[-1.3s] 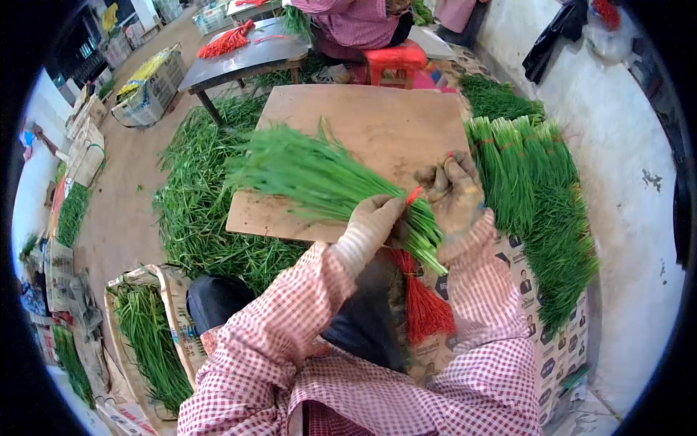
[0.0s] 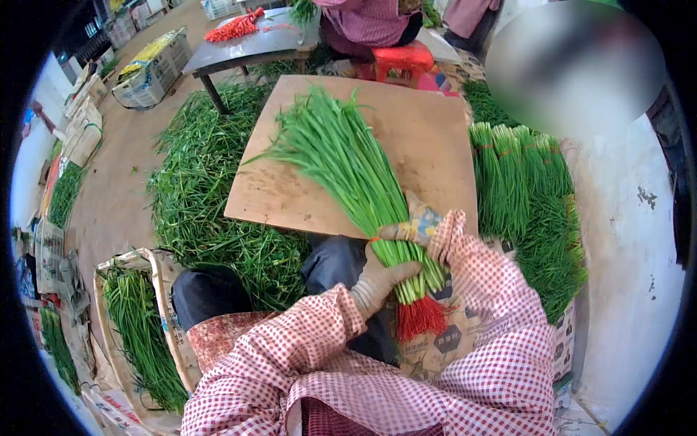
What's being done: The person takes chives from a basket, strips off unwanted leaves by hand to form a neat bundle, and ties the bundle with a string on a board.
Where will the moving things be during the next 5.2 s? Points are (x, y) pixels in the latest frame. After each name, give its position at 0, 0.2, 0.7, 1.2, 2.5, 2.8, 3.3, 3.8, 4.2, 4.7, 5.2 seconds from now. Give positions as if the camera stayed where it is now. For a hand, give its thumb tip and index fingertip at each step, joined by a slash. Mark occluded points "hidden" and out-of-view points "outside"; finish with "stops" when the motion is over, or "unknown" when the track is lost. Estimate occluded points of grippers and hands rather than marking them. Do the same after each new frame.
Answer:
bundle of green chives: (351, 180) (370, 128) (412, 79) (307, 182) (322, 170) (322, 174) (316, 177) (215, 281) (242, 324) (232, 323) (227, 312)
red tying string: (376, 239) (379, 216) (372, 177) hidden (380, 192) (379, 204) (375, 205) (191, 247) (234, 294) (213, 303) (216, 273)
left hand: (413, 265)/(384, 237) (417, 253)/(381, 197) (400, 186)/(381, 142) (408, 278)/(418, 248) (372, 194)/(381, 148) (369, 208)/(381, 153) (367, 198)/(376, 152) (182, 271)/(216, 214) (215, 306)/(257, 254) (192, 308)/(239, 255) (220, 285)/(243, 238)
right hand: (380, 234)/(385, 198) (390, 218)/(412, 155) (379, 161)/(391, 109) (375, 198)/(367, 155) (384, 211)/(371, 225) (400, 238)/(393, 234) (443, 173)/(446, 172) (349, 187)/(345, 176) (197, 210)/(199, 168) (259, 167)/(259, 159) (216, 232)/(213, 214)

